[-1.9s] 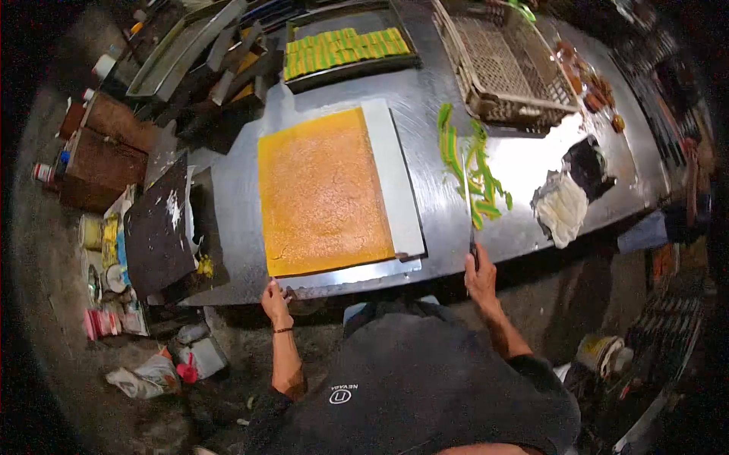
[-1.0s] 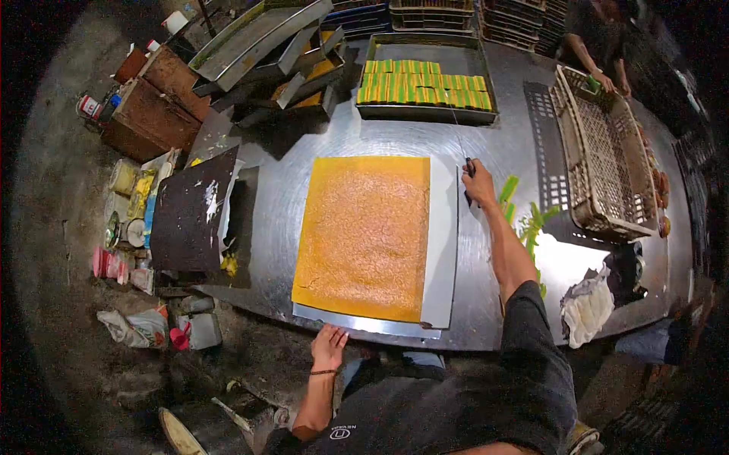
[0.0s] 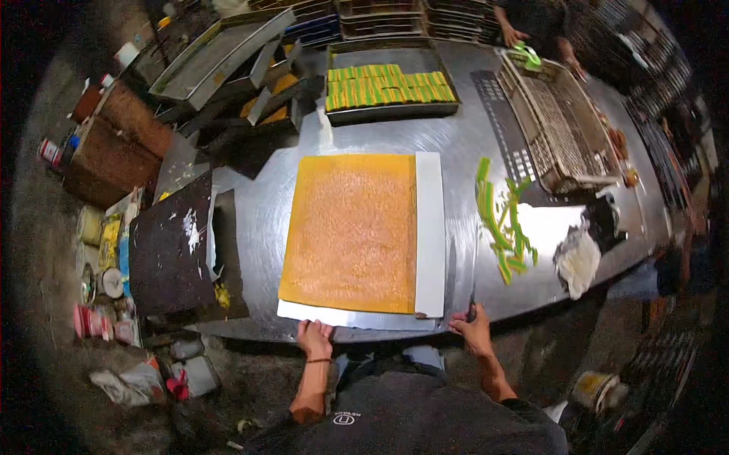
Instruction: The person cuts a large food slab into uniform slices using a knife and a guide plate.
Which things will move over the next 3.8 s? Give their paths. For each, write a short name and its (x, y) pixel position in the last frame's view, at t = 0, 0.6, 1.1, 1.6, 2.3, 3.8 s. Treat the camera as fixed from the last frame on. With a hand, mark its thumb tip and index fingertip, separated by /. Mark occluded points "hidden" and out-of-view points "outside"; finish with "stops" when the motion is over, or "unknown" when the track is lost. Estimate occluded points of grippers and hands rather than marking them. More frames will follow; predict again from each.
long black-handled knife: (474, 279) (434, 315) (431, 349) (504, 305) (487, 253) (484, 239)
long white guide plate: (429, 233) (429, 233) (429, 233) (429, 233) (366, 214) (396, 212)
large orange layered cake slab: (351, 233) (341, 234) (367, 211) (378, 211) stops
thin metal base sheet: (353, 243) (344, 244) (356, 216) (370, 213) stops
left hand: (316, 322)/(310, 319) (282, 303)/(276, 300) (272, 217)/(272, 218) (314, 227)/(307, 205) (425, 218)/(416, 179) (448, 189)/(424, 158)
right hand: (455, 321)/(464, 311) (383, 347)/(401, 339) (383, 361)/(397, 362) (475, 327)/(479, 327) (474, 287)/(479, 289) (465, 271)/(468, 276)

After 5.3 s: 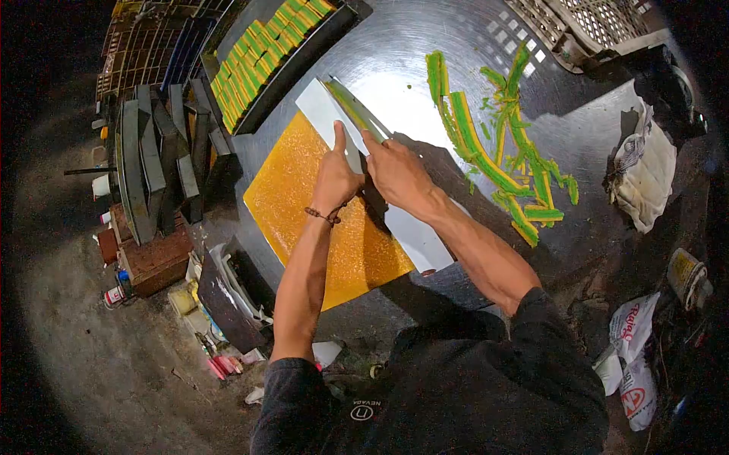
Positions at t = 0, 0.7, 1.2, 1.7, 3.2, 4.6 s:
long black-handled knife: (358, 118) (360, 124) (360, 126) (369, 142) (455, 258) (351, 120)
left hand: (363, 175)/(335, 124) (366, 175)/(333, 121) (375, 181)/(334, 124) (378, 185)/(334, 126) (373, 178)/(333, 120) (357, 168)/(332, 121)
right hand: (373, 161)/(371, 135) (381, 165)/(377, 147) (383, 169)/(381, 153) (403, 195)/(398, 169) (473, 304)/(473, 277) (368, 150)/(365, 131)

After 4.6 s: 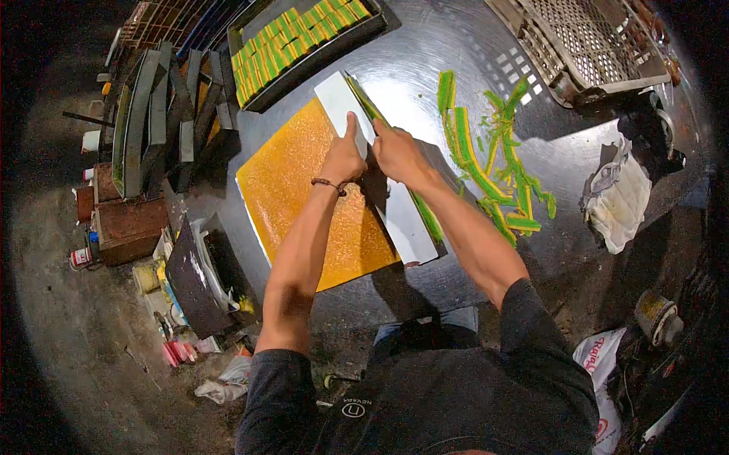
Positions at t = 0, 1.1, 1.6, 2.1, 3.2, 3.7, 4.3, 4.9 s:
long black-handled knife: (367, 111) (454, 278) (405, 163) (386, 127) (486, 250) (444, 197) (446, 172) (438, 259)
large orange layered cake slab: (325, 193) (325, 193) (325, 193) (325, 193) (325, 193) (322, 198) (320, 197) (318, 215)
thin metal base sheet: (321, 196) (321, 196) (321, 196) (321, 196) (321, 196) (316, 204) (317, 201) (315, 214)
green and yellow cake strip: (417, 202) (417, 202) (394, 150) (407, 109) (430, 106) stops
left hand: (360, 159)/(347, 111) (382, 174)/(349, 118) (379, 173)/(347, 114) (380, 173)/(348, 113) (361, 186)/(325, 149) (278, 291)/(282, 293) (280, 293)/(279, 286) (263, 271)/(262, 263)
right hand: (376, 141)/(376, 125) (465, 320)/(467, 295) (429, 218)/(428, 193) (410, 167)/(407, 148) (475, 288)/(491, 264) (444, 236)/(454, 226) (448, 221)/(455, 210) (419, 293)/(422, 294)

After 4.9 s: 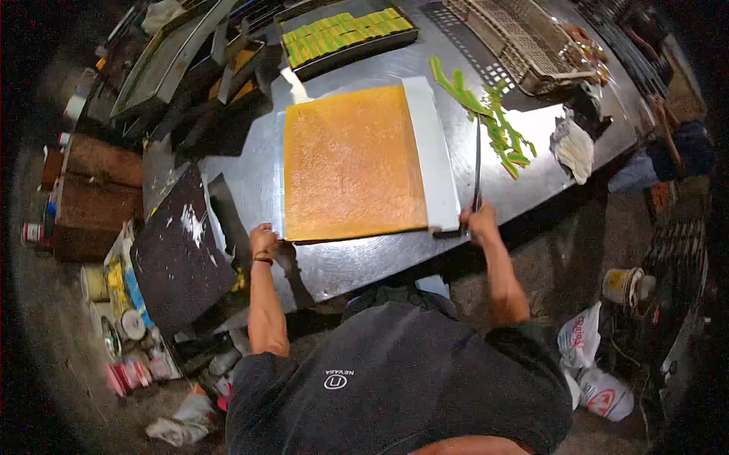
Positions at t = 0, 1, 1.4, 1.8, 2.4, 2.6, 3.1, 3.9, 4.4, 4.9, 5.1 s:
long black-handled knife: (477, 171) (532, 222) (531, 149) (496, 160) (498, 163) (499, 164) (497, 168) (498, 168) (460, 96) (461, 101) (460, 109)
long white guide plate: (433, 151) (433, 151) (492, 150) (484, 105) (496, 105) (497, 107) (494, 115) (497, 111) (474, 111) (479, 102) (478, 106)
large orange layered cake slab: (353, 165) (386, 154) stops
thin metal base sheet: (347, 166) (385, 153) stops
left hand: (275, 231)/(273, 224) (364, 119)/(359, 110) (446, 208)/(467, 173) (442, 103)/(416, 76) (447, 106)/(420, 82) (447, 106)/(421, 81) (448, 107)/(419, 83) (442, 121)/(418, 85) (438, 123)/(416, 85) (448, 113)/(419, 82) (448, 110)/(418, 84)
right hand: (463, 208)/(466, 209) (490, 255)/(498, 250) (510, 192)/(512, 189) (488, 207)/(495, 202) (480, 198)/(489, 200) (482, 196)/(492, 199) (479, 200)/(488, 201) (490, 192)/(495, 194) (468, 125)/(467, 113) (465, 129)/(469, 119) (464, 141)/(469, 127)

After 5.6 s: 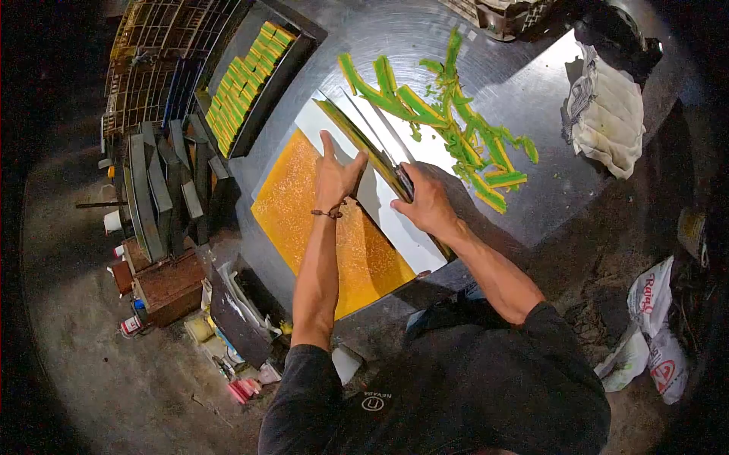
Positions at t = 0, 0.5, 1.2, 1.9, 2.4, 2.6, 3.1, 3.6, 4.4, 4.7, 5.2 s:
long black-handled knife: (380, 144) (348, 132) (345, 131) (343, 131) (360, 147) (376, 165) (403, 193) (421, 218) (453, 254) (477, 289) (364, 147)
left hand: (366, 155)/(320, 135) (365, 180)/(324, 131) stops
right hand: (394, 204)/(405, 166) (369, 174)/(366, 152) (362, 167)/(362, 153) (363, 165)/(359, 150) (388, 188)/(384, 173) (400, 201)/(393, 184) (423, 233)/(419, 214) (449, 265)/(443, 238) (474, 303)/(472, 278) (499, 332)/(497, 309) (386, 184)/(382, 164)

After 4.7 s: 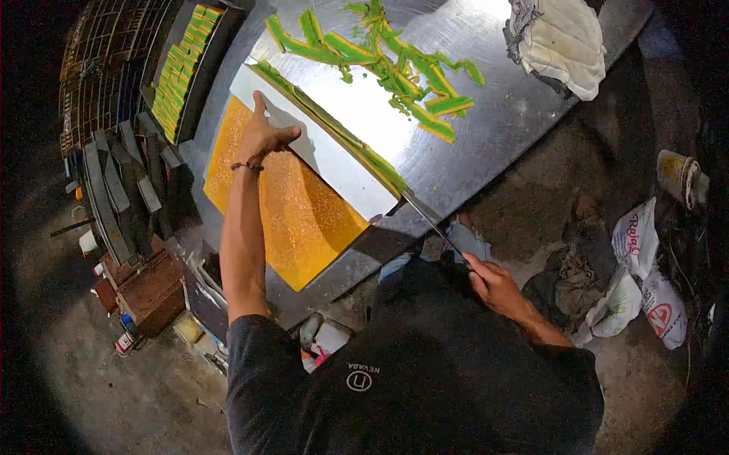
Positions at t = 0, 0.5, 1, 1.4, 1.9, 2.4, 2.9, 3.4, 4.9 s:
long black-handled knife: (439, 231) (287, 94) (271, 81) (282, 93) (370, 165) (293, 91) (278, 78) (282, 90) (327, 126)
right hand: (471, 277)/(465, 251) (314, 127)/(309, 108) (291, 107)/(294, 102) (312, 125)/(309, 115) (410, 207)/(402, 180) (321, 123)/(317, 107) (301, 100)/(298, 90) (310, 115)/(308, 104) (360, 167)/(355, 144)

